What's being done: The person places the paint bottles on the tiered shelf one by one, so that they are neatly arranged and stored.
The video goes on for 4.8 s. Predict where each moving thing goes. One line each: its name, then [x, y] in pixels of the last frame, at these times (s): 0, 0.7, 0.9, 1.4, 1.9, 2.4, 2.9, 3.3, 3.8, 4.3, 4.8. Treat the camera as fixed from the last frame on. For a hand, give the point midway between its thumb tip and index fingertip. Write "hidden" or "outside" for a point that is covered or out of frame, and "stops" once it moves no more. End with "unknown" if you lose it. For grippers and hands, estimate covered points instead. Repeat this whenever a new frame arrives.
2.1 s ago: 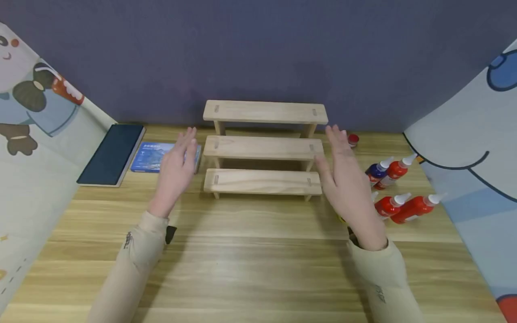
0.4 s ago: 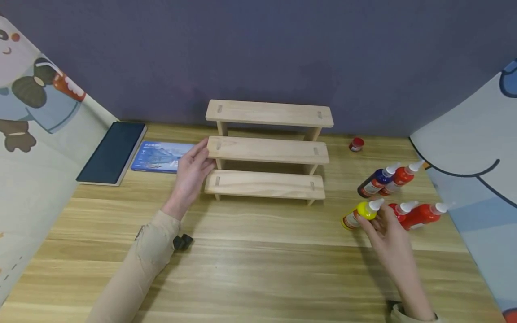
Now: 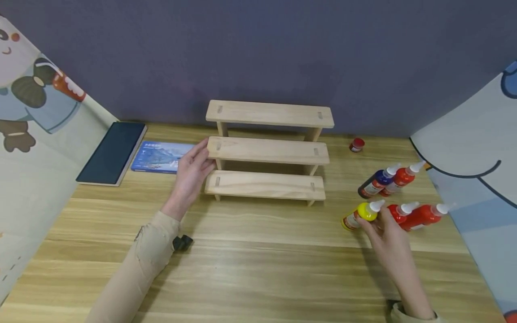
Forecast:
yellow paint bottle: [360, 214] [361, 215] [360, 213] [363, 194] [360, 176] [349, 163] [338, 150] [331, 144] [328, 138] stops
right hand: [366, 216] [367, 217] [366, 214] [370, 194] [364, 174] [354, 160] [343, 144] [337, 136] [334, 130] [333, 128] [340, 129]

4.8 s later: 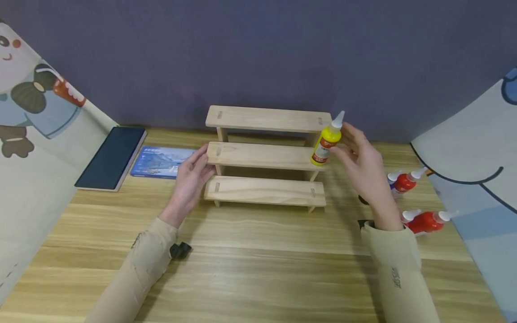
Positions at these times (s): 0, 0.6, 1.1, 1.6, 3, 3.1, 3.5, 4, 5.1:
red paint bottle: [406, 216] [406, 216] [406, 216] [406, 216] [397, 229] [397, 230] [396, 230] [397, 229] [382, 217]
right hand: [340, 134] [379, 152] [406, 174] [412, 196] [399, 219] [399, 219] [398, 220] [397, 222] [383, 209]

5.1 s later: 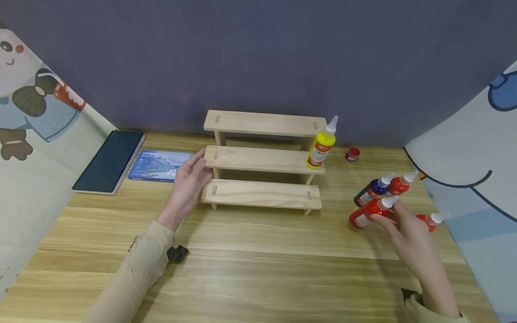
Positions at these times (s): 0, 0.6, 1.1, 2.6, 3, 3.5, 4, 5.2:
red paint bottle: [370, 213] [356, 203] [345, 195] [299, 161] [285, 151] [273, 147] [269, 144] [269, 144]
right hand: [377, 211] [362, 202] [350, 195] [301, 156] [286, 144] [273, 137] [268, 135] [296, 135]

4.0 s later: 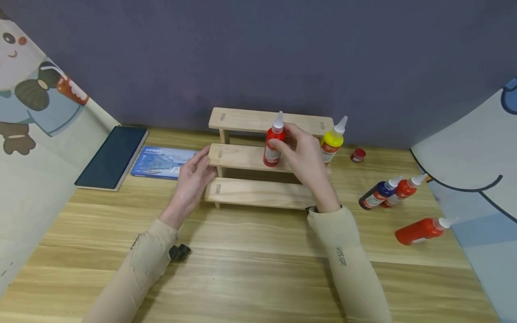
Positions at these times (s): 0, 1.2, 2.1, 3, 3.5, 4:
orange-red paint bottle: [420, 231] [420, 231] [420, 231] [420, 231] [420, 231] [424, 241]
right hand: [274, 134] [303, 135] [411, 163] [477, 197] [466, 214] [442, 222]

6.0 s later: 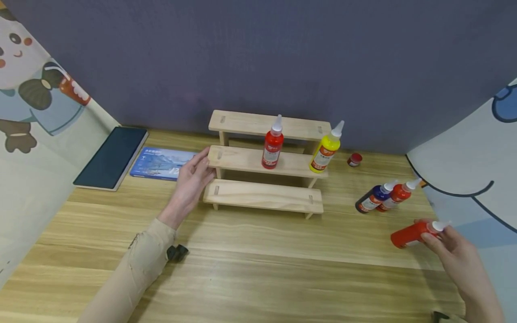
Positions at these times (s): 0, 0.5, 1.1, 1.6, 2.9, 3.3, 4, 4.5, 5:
orange-red paint bottle: [414, 234] [411, 229] [396, 219] [381, 210] [333, 195] [312, 190] [270, 173] [244, 163] [229, 155]
right hand: [427, 228] [426, 224] [411, 214] [395, 203] [339, 188] [316, 182] [270, 165] [243, 155] [224, 146]

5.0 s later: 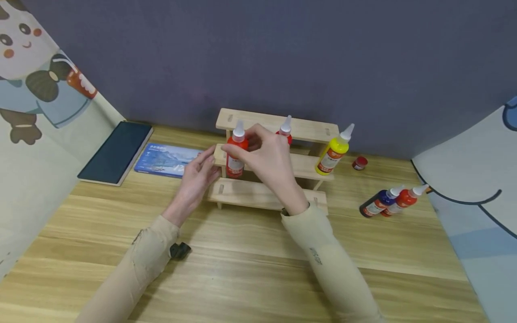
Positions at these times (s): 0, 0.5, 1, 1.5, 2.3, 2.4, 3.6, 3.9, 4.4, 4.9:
orange-red paint bottle: [236, 154] [230, 146] [228, 142] stops
right hand: [232, 145] [226, 138] [223, 132] [223, 132] [240, 141] [245, 145] [377, 164] [416, 166] [416, 180] [409, 189]

